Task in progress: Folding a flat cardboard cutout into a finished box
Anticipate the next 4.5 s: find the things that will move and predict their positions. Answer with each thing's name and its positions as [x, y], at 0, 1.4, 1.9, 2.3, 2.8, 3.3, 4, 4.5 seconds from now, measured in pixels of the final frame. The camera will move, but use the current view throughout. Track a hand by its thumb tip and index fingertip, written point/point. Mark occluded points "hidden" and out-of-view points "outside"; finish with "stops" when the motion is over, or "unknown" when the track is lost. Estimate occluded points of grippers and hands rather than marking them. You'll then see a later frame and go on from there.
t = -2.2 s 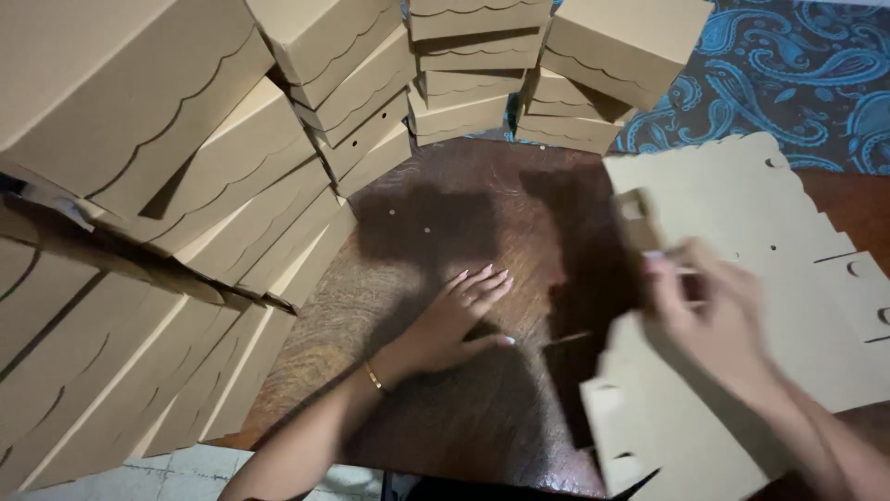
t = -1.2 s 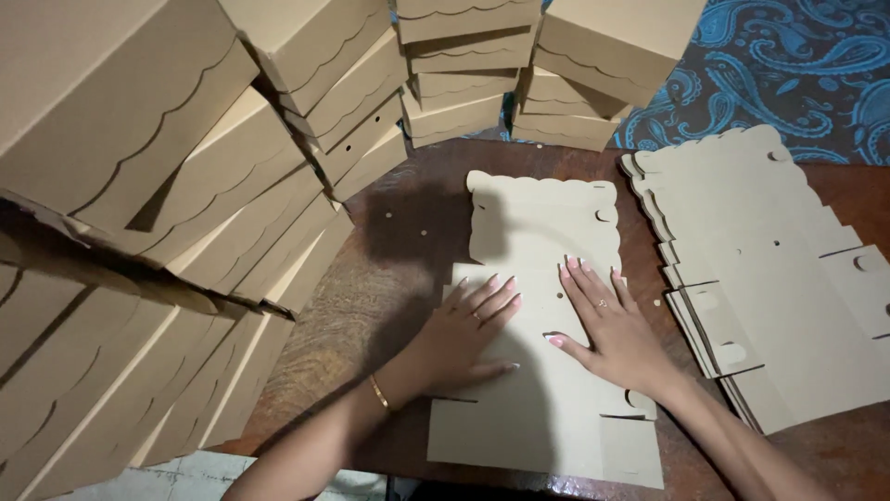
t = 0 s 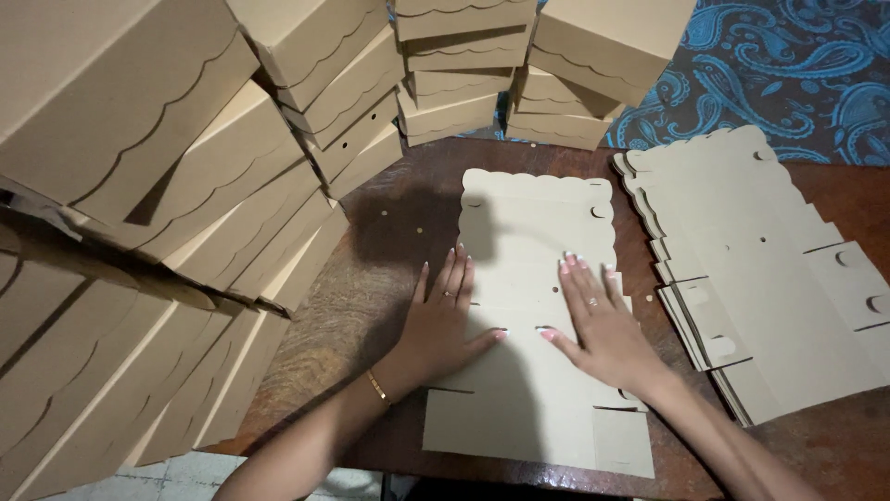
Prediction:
scalloped cardboard box cutout: [538, 317] [537, 316] [539, 318] [539, 313] [538, 312] [530, 280] [538, 279] [539, 286]
left hand: [503, 333]/[473, 262] [502, 337]/[471, 261] [501, 339]/[470, 262] [501, 339]/[470, 261] [502, 335]/[473, 262] [512, 414]/[524, 336] [517, 411]/[530, 334] [523, 407]/[533, 335]
right hand: [538, 329]/[562, 268] [505, 237]/[527, 205] [452, 239]/[462, 193] [532, 239]/[551, 194] [513, 300]/[527, 247] [512, 193]/[527, 139] [549, 162]/[542, 153] [515, 314]/[508, 257]

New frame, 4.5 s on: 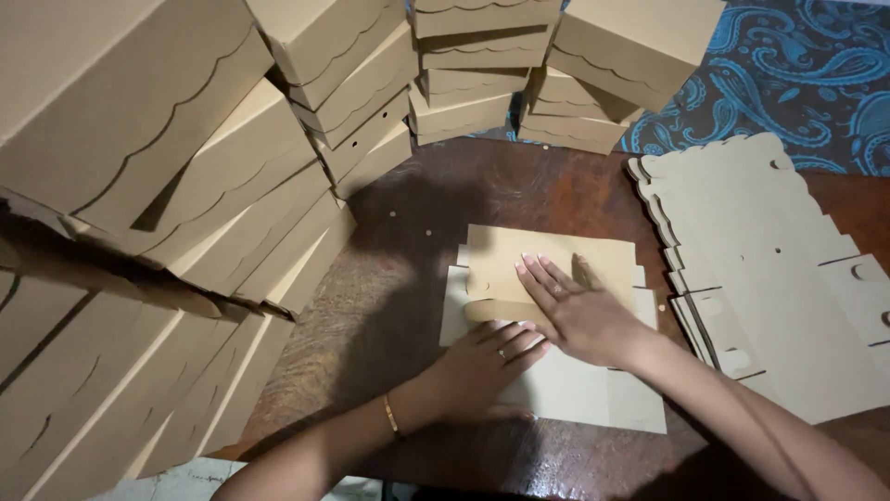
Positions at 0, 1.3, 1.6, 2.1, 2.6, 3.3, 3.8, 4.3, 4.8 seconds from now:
scalloped cardboard box cutout: [551, 296] [560, 296] [567, 300] [563, 301] [557, 292] [561, 298] [560, 315] [565, 318] [568, 275]
left hand: [533, 421]/[544, 347] [541, 421]/[551, 347] [532, 452]/[551, 358] [533, 384]/[538, 369] [476, 313]/[480, 277] [441, 301]/[479, 278] [441, 308]/[477, 286] [458, 310]/[479, 294] [458, 315]/[477, 297]
right hand: [525, 324]/[519, 265] [596, 322]/[566, 272] [678, 280]/[684, 223] [557, 367]/[557, 333] [536, 431]/[502, 369] [542, 333]/[531, 287] [505, 414]/[489, 349] [578, 418]/[546, 386] [550, 316]/[541, 274]

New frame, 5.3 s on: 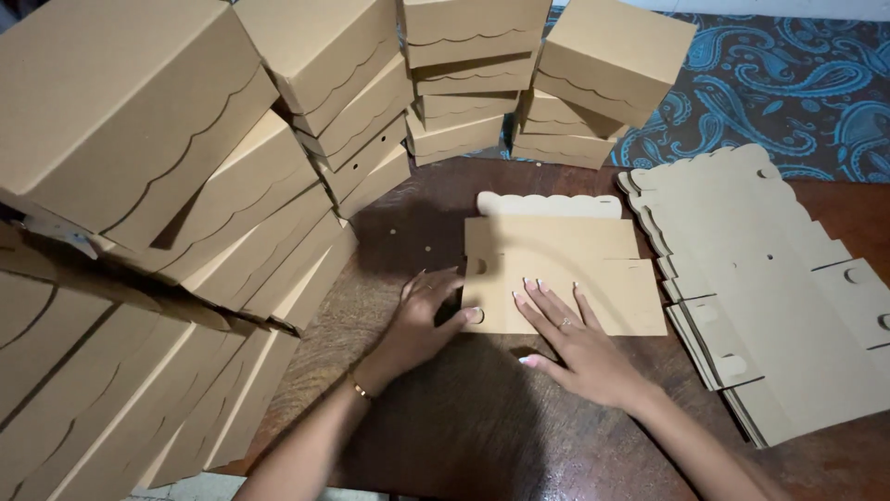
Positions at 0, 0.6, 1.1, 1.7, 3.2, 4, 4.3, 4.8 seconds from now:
scalloped cardboard box cutout: [556, 281] [540, 311] [533, 335] [535, 339] [532, 300] stops
left hand: [473, 314]/[467, 287] [440, 306]/[468, 311] [466, 325]/[451, 262] [491, 358]/[488, 290] [482, 278]/[449, 221] [517, 232]/[502, 184] stops
right hand: [521, 363]/[517, 304] [825, 267]/[802, 247] [626, 283]/[625, 272] [596, 264]/[617, 234] [524, 220]/[546, 184] [524, 220]/[547, 184] [570, 195]/[584, 170] [592, 185]/[600, 182]

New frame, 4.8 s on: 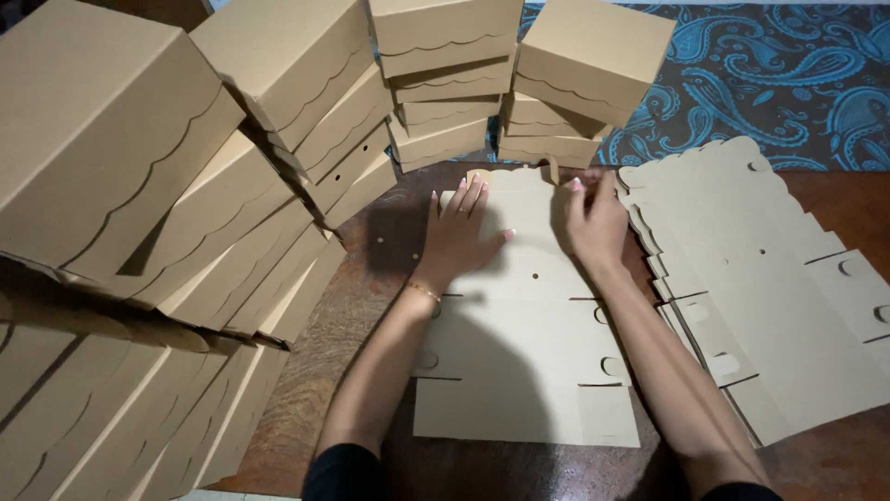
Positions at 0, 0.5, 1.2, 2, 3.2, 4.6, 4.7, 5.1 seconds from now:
left hand: [510, 235]/[487, 186] [493, 227]/[484, 178] [476, 184]/[458, 165] [531, 247]/[494, 196] [528, 246]/[494, 196] [441, 244]/[449, 228] [456, 253]/[465, 238] [488, 281]/[486, 258]
right hand: [575, 185]/[583, 181] [490, 240]/[518, 202] [491, 240]/[521, 201] [542, 268]/[560, 224] [538, 342]/[529, 285] [524, 335]/[531, 277] stops

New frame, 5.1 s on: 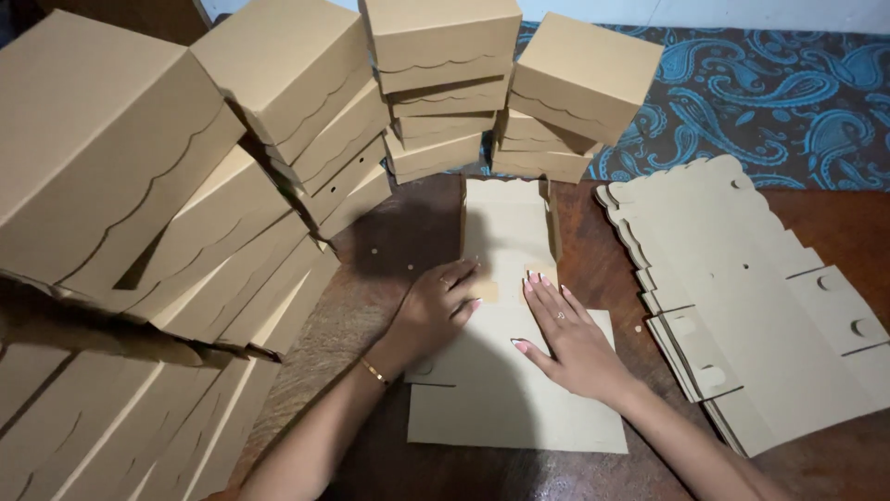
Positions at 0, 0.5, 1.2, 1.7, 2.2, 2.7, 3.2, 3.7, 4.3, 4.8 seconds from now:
left hand: [481, 293]/[480, 270] [478, 300]/[480, 277] [478, 300]/[480, 276] [480, 301]/[480, 275] [480, 301]/[480, 277] [458, 301]/[432, 290] [496, 330]/[506, 310] [515, 370]/[513, 307] [514, 368]/[513, 306] [470, 375]/[436, 357]
right hand: [518, 348]/[525, 290] [519, 347]/[525, 290] [520, 348]/[526, 291] [520, 347]/[526, 291] [520, 348]/[526, 291] [521, 348]/[525, 291] [522, 345]/[527, 290] [581, 308]/[611, 296] [555, 335]/[549, 334] [545, 343]/[538, 342]

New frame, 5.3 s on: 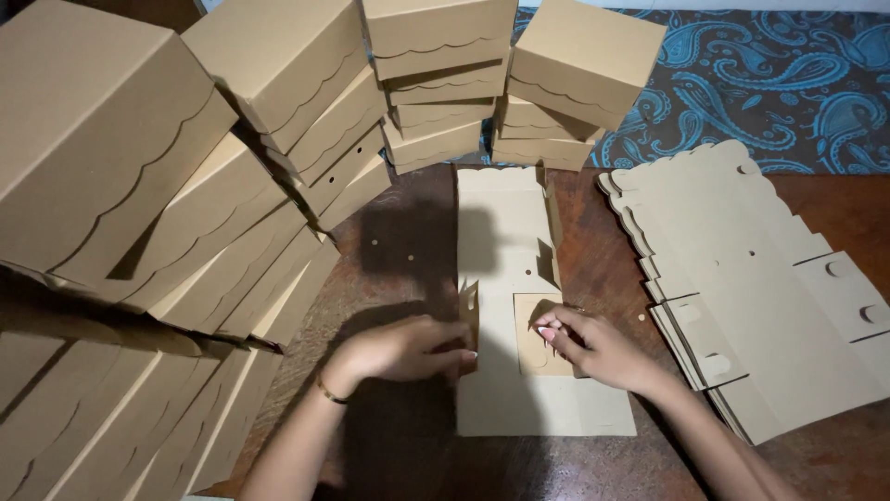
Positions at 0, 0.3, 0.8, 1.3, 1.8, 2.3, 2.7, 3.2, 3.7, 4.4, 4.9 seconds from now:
scalloped cardboard box cutout: [509, 295] [510, 296] [512, 297] [514, 296] [515, 297] [516, 310] [516, 313] [530, 309] [528, 311] [506, 306] [501, 301]
left hand: [472, 360]/[470, 359] [496, 389]/[504, 358] [499, 390]/[504, 355] [500, 394]/[501, 361] [503, 393]/[501, 362] [518, 235]/[509, 249] [553, 177]/[549, 169] [541, 199]/[547, 175] [546, 205]/[550, 173] [545, 204]/[553, 171] [551, 202]/[560, 177]
right hand: [547, 332]/[541, 330] [547, 331]/[541, 330] [579, 359]/[599, 382] [568, 422]/[533, 395] [589, 444]/[547, 429] [579, 222]/[581, 225] [564, 204]/[558, 202] [573, 192]/[569, 196] [571, 192]/[568, 201] [562, 194]/[559, 198] [565, 188]/[563, 194]

